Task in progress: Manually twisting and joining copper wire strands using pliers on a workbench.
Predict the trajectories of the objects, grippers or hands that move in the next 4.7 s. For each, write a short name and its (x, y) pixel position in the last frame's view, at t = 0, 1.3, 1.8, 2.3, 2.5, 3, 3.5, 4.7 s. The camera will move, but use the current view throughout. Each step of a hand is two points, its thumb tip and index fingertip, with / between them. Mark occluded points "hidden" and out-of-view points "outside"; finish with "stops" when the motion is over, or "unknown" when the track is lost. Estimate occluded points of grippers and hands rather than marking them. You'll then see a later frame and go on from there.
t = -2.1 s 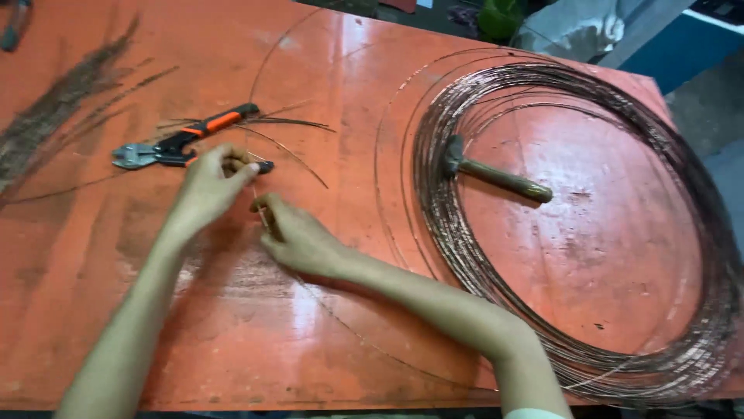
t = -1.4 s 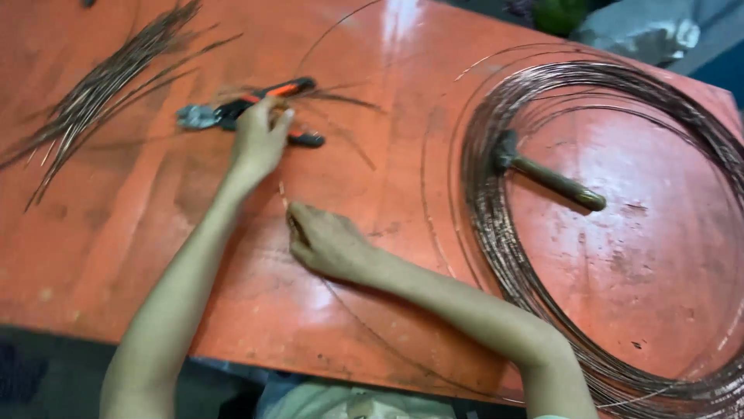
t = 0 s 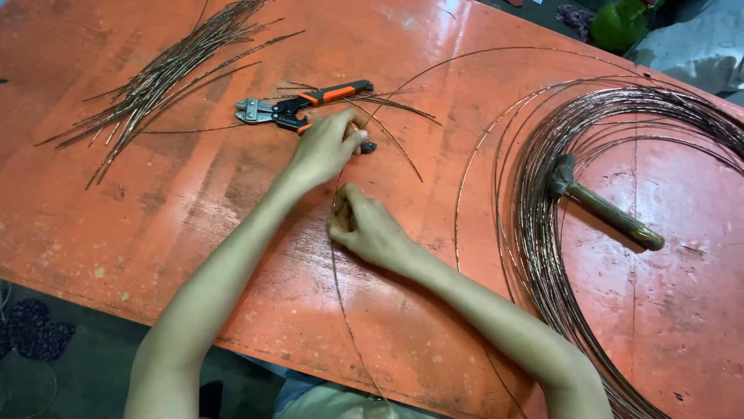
long copper wire strand: (339, 180) (443, 79) (468, 66) (465, 65) (416, 41) (282, 62) (388, 131) (524, 131)
left hand: (361, 134)/(363, 130) (478, 142)/(490, 123) (447, 92)/(451, 71) (450, 69)/(446, 67) (406, 47)/(403, 45) (275, 71)/(279, 65) (371, 140)/(380, 142) (521, 124)/(514, 124)
right hand: (328, 227)/(337, 209) (488, 179)/(492, 167) (501, 174)/(508, 167) (507, 169)/(514, 164) (515, 164)/(522, 163) (520, 161)/(525, 160) (498, 164)/(509, 137) (493, 166)/(500, 146)

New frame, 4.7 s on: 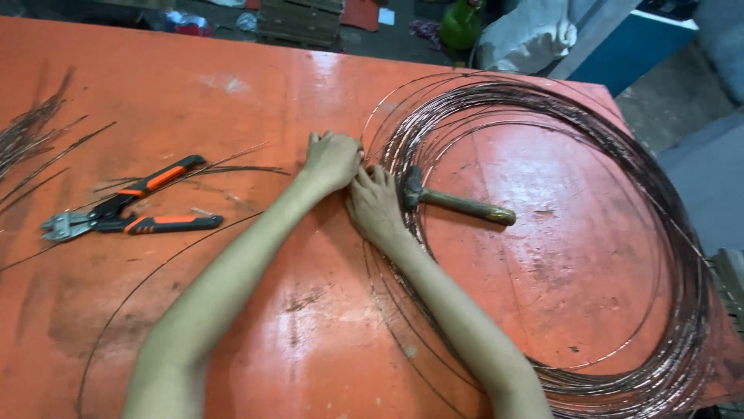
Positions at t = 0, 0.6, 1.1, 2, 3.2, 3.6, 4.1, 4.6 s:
long copper wire strand: (360, 161) (332, 136) (167, 155) (45, 279) (291, 180) (212, 168) outside (132, 218)
left hand: (361, 153)/(357, 153) (320, 138)/(318, 137) (158, 164)/(148, 167) (50, 287)/(35, 286) (289, 182)/(287, 175) (211, 167)/(207, 173) outside (66, 224)/(41, 199)
right hand: (349, 199)/(349, 179) (357, 192)/(358, 184) (354, 193)/(356, 187) (347, 185)/(335, 154) (309, 179)/(302, 174) (350, 180)/(348, 154) (370, 178)/(376, 170) (326, 208)/(333, 200)

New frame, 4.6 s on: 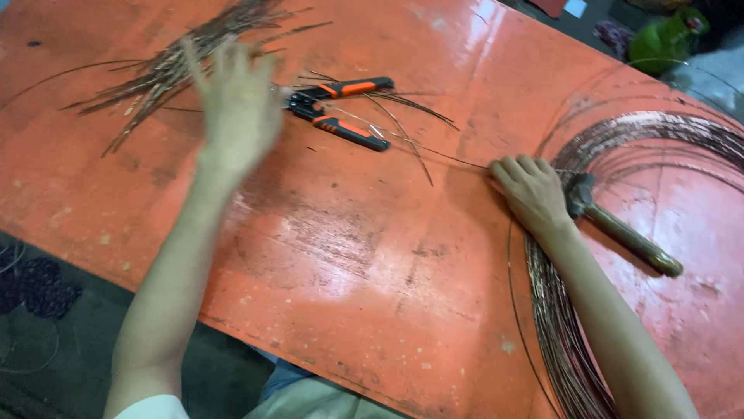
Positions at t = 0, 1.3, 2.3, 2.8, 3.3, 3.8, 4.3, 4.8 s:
long copper wire strand: (337, 109) (309, 104) (376, 156) (360, 156) (360, 168) (361, 162) (376, 168) (383, 170)
left hand: (289, 93)/(281, 64) (303, 100)/(294, 98) (357, 146)/(351, 142) (346, 153)/(354, 149) (348, 167)/(353, 161) (352, 155)/(347, 151) (371, 157)/(369, 151) (378, 160)/(377, 159)
right hand: (488, 175)/(499, 171) (522, 175)/(526, 162) (454, 176)/(451, 158) (395, 155)/(377, 143) (370, 171)/(372, 155) (486, 192)/(500, 176) (535, 231)/(543, 206) (546, 233)/(557, 219)

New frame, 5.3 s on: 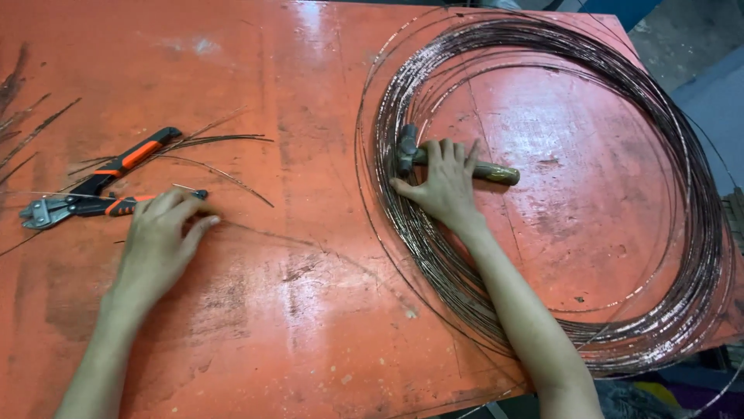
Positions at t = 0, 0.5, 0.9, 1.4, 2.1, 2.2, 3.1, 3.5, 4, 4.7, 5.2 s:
orange and black wire cutters: (96, 194) (96, 194) (96, 194) (96, 194) (96, 194) (96, 194) (92, 190) (167, 200) (240, 246) stops
wooden-handled hammer: (459, 164) (453, 166) (431, 158) stops
long copper wire strand: (227, 221) (348, 194) (349, 203) (167, 211) (145, 211) (155, 207) (136, 230) (134, 227) (167, 206) (98, 177) (139, 179)
short curved copper wire piece: (221, 173) (221, 173) (221, 173) (221, 173) (221, 173) (221, 173) (221, 173) (221, 173) (221, 173) (166, 122) (190, 158)
left hand: (217, 220)/(216, 218) (344, 196)/(355, 185) (346, 201)/(342, 191) (150, 205)/(144, 207) (111, 230)/(93, 224) (115, 231)/(102, 226) (132, 234)/(106, 231) (123, 232)/(105, 230) (127, 218)/(108, 218) (45, 202)/(20, 207) (104, 205)/(84, 203)
right hand: (390, 183)/(425, 151) (386, 188)/(419, 153) (383, 192)/(399, 146) (390, 166)/(384, 153) (211, 194)/(224, 190) (218, 187)/(233, 188) (165, 201)/(93, 145) (226, 239)/(195, 171) (254, 203)/(253, 180) (213, 105)/(209, 106) (257, 134)/(256, 134)

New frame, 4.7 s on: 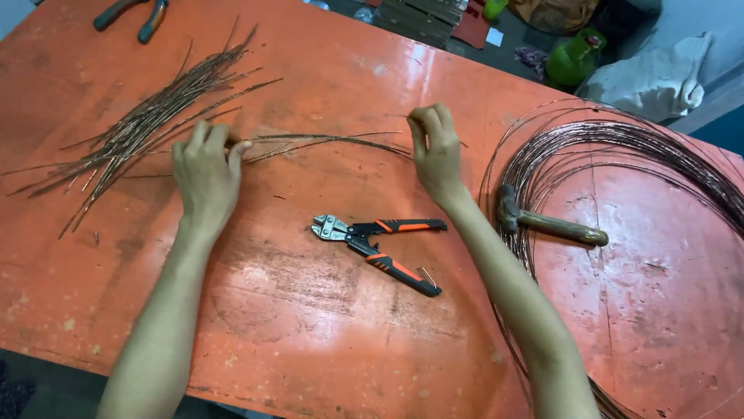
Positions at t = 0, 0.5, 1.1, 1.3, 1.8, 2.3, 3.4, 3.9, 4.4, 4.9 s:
long copper wire strand: (291, 141) (314, 153) (333, 154) (332, 157) (333, 161) (324, 156) (341, 165) (337, 162) (338, 167) (337, 169)
short curved copper wire piece: (366, 119) (350, 150) (368, 157) (363, 153) (361, 157) (356, 153) (350, 165) (350, 168) (352, 167) (352, 162)
left hand: (249, 146)/(234, 143) (280, 163)/(270, 157) (289, 165)/(277, 164) (291, 168)/(279, 166) (291, 169)/(278, 166) (282, 159)/(269, 161) (303, 175)/(277, 162) (299, 180)/(283, 155) (308, 185)/(293, 164) (298, 175)/(291, 167)
right hand: (411, 118)/(409, 118) (412, 151)/(412, 150) (419, 144)/(415, 149) (418, 144)/(415, 151) (418, 147)/(415, 153) (430, 157)/(416, 153) (407, 162)/(409, 169) stops

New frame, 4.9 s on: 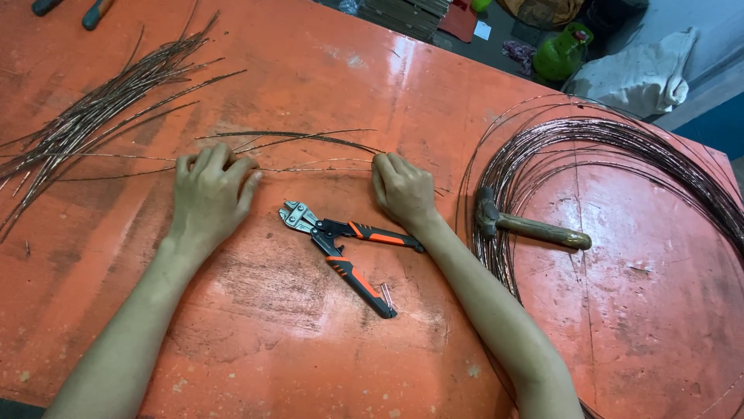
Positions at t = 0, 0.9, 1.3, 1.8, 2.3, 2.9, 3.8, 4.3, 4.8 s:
short curved copper wire piece: (320, 162) (319, 157) (319, 157) (316, 153) (315, 160) (320, 161) (313, 159) (308, 163) (302, 174)
left hand: (259, 176)/(251, 168) (261, 173)/(257, 159) (266, 182)/(261, 169) (263, 181)/(259, 167) (268, 178)/(260, 165) (274, 186)/(273, 167) (261, 168)/(260, 169) (255, 164)/(252, 169) (249, 162)/(245, 178)
right hand: (374, 165)/(379, 171) (375, 165)/(373, 167) (376, 166)/(369, 163) (378, 164)/(369, 162) (376, 166)/(367, 166) (378, 167)/(366, 165) (364, 165)/(368, 171) (359, 169)/(366, 174) (356, 181)/(363, 186)

